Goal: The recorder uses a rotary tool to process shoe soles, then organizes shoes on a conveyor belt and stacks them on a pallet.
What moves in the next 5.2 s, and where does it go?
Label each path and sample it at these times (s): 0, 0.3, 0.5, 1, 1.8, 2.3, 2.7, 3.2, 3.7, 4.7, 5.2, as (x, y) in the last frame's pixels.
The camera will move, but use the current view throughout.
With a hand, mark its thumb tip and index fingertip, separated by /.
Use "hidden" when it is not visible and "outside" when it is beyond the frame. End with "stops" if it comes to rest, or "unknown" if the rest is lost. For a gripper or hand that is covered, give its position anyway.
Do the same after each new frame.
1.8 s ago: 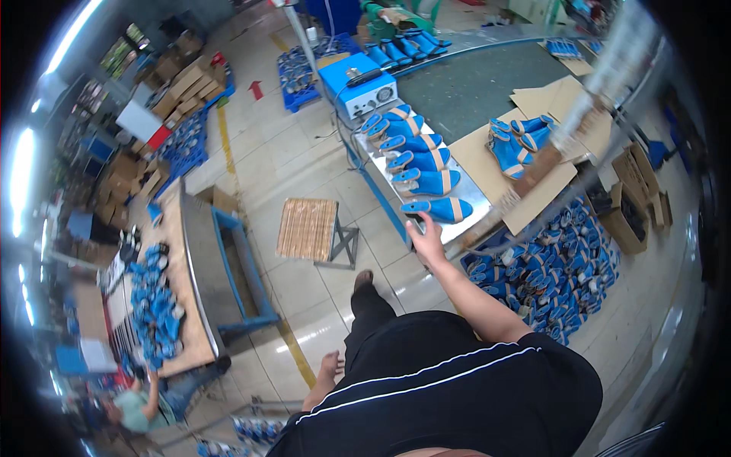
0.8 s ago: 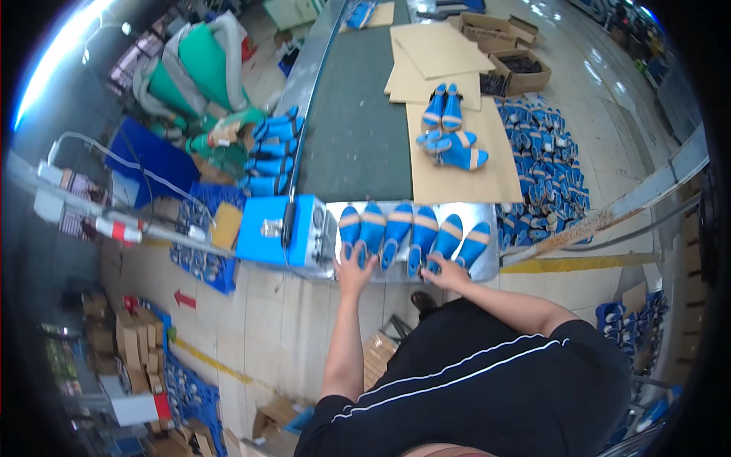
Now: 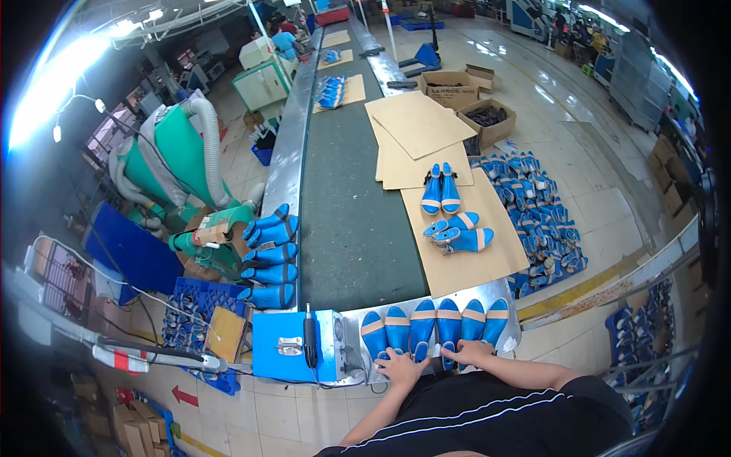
bunch of three blue sandals with tan straps: (397, 330) (396, 330) (398, 330) (396, 331) (438, 358) (463, 373) hidden hidden hidden (662, 211) (685, 251)
bunch of three blue sandals with tan straps: (472, 324) (469, 325) (472, 322) (471, 328) (529, 380) (575, 377) (598, 358) (638, 336) (651, 322) (665, 282) (673, 266)
right hand: (443, 354)/(462, 353) (440, 352)/(460, 352) (445, 349)/(460, 347) (456, 352)/(468, 351) (521, 387)/(523, 393) (571, 388)/(567, 392) (600, 359)/(596, 368) (641, 325)/(635, 338) (657, 312)/(650, 326) (668, 282)/(663, 281) (677, 266)/(671, 266)

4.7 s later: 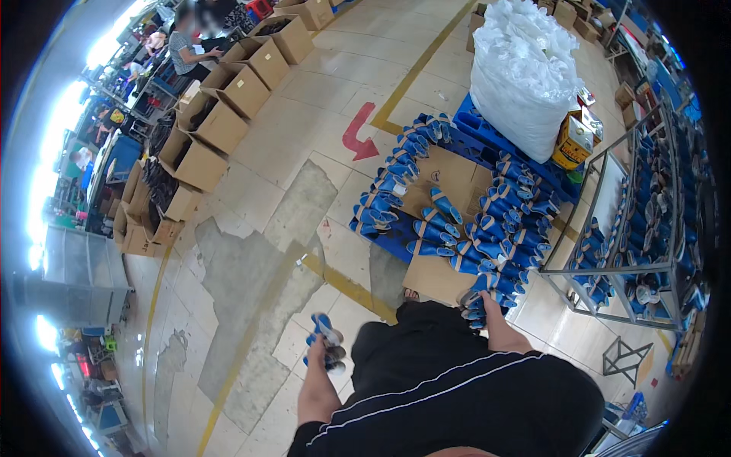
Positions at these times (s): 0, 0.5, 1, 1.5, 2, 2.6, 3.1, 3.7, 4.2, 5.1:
bunch of three blue sandals with tan straps: (324, 342) (311, 197) (374, 139) (417, 138) (414, 146) (409, 146) (408, 144) (411, 144) (412, 142) (418, 138)
bunch of three blue sandals with tan straps: (484, 302) (435, 285) (382, 309) (390, 258) (420, 183) (448, 134) (434, 119) (438, 127) (460, 140) (458, 148)
left hand: (324, 332)/(332, 339) (325, 192)/(324, 207) (378, 136)/(377, 151) (419, 129)/(422, 147) (426, 133)/(421, 146) (424, 128)/(426, 146) (423, 126)/(427, 145) (424, 129)/(427, 148) (420, 129)/(426, 148) (419, 125)/(423, 147)
right hand: (482, 292)/(478, 301) (437, 279)/(443, 294) (385, 297)/(380, 305) (397, 243)/(388, 251) (400, 167)/(404, 177) (437, 134)/(443, 135) (432, 128)/(438, 127) (433, 137)/(439, 135) (453, 140)/(458, 145) (443, 148)/(454, 153)

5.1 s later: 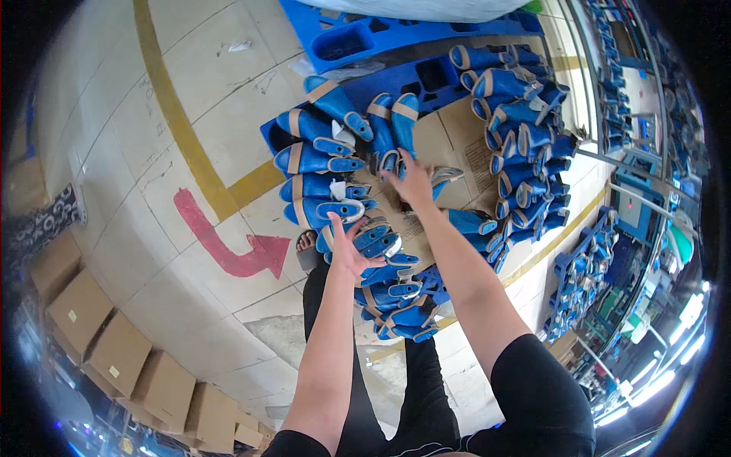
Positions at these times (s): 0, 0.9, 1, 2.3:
bunch of three blue sandals with tan straps: (365, 243) (464, 353) (464, 353) hidden
bunch of three blue sandals with tan straps: (396, 139) (425, 181) stops
left hand: (328, 214)/(367, 221) (406, 346)/(383, 336) (419, 355)/(395, 344) (584, 339)/(573, 339)
right hand: (384, 174)/(402, 156) (459, 406)/(458, 401) (455, 414)/(454, 409) (579, 342)/(575, 341)

